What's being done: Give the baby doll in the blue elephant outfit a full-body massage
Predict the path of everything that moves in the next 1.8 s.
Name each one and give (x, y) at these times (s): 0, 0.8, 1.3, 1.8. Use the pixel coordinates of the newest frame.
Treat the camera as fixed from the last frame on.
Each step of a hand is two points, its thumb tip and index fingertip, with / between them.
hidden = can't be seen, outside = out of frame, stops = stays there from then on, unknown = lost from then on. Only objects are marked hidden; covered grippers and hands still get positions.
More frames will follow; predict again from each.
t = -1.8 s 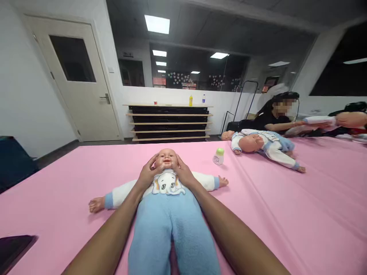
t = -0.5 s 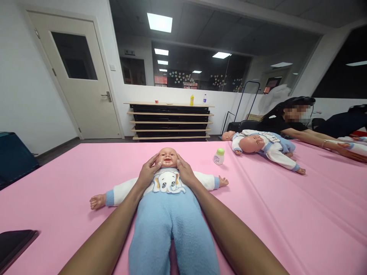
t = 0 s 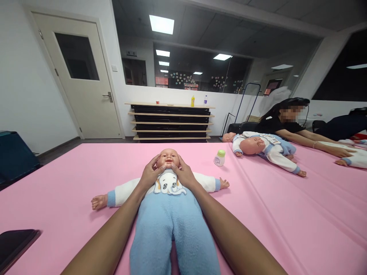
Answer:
left hand: (166, 165)/(162, 154) (158, 160)/(158, 155) (142, 186)/(140, 179) (135, 170)/(132, 165)
right hand: (173, 165)/(179, 153) (180, 160)/(179, 155) (202, 179)/(205, 181) (211, 166)/(213, 164)

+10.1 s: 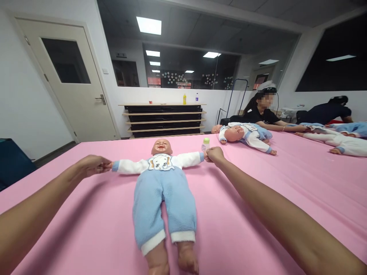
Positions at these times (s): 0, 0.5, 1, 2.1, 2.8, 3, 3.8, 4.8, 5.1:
left hand: (113, 163)/(112, 162) (121, 145)/(120, 143) (164, 152)/(163, 150) (114, 155)/(112, 153) (148, 141)/(146, 139) (121, 146)/(118, 144) (139, 138)/(135, 137) (108, 171)/(106, 171) (109, 166)/(106, 167)
right hand: (205, 152)/(206, 153) (195, 140)/(197, 141) (155, 168)/(154, 166) (204, 147)/(205, 146) (172, 144)/(173, 145) (195, 142)/(197, 143) (183, 138)/(184, 140) unknown

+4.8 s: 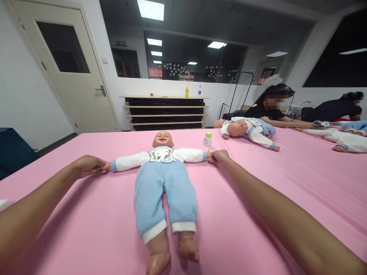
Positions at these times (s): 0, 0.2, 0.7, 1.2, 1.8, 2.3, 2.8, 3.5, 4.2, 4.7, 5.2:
left hand: (108, 162)/(107, 162) (109, 157)/(107, 158) (157, 136)/(154, 132) (143, 130)/(139, 129) (110, 161)/(106, 164) unknown

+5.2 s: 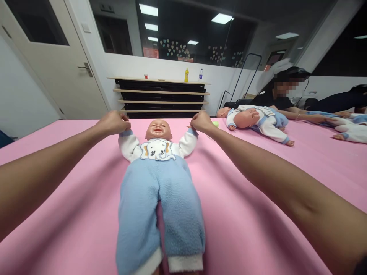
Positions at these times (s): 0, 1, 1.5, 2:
left hand: (131, 127)/(127, 125) (109, 136)/(106, 133) (140, 139)/(138, 138) (122, 127)/(120, 124)
right hand: (194, 126)/(192, 125) (206, 129)/(205, 130) (185, 136)/(186, 133) (199, 125)/(197, 122)

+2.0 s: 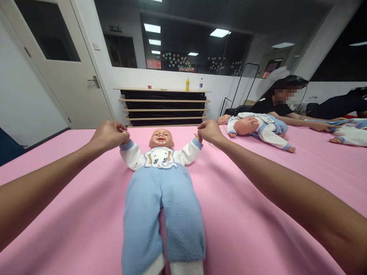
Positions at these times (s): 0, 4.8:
left hand: (127, 137)/(126, 134) outside/(53, 261)
right hand: (199, 134)/(197, 131) (218, 153)/(220, 158)

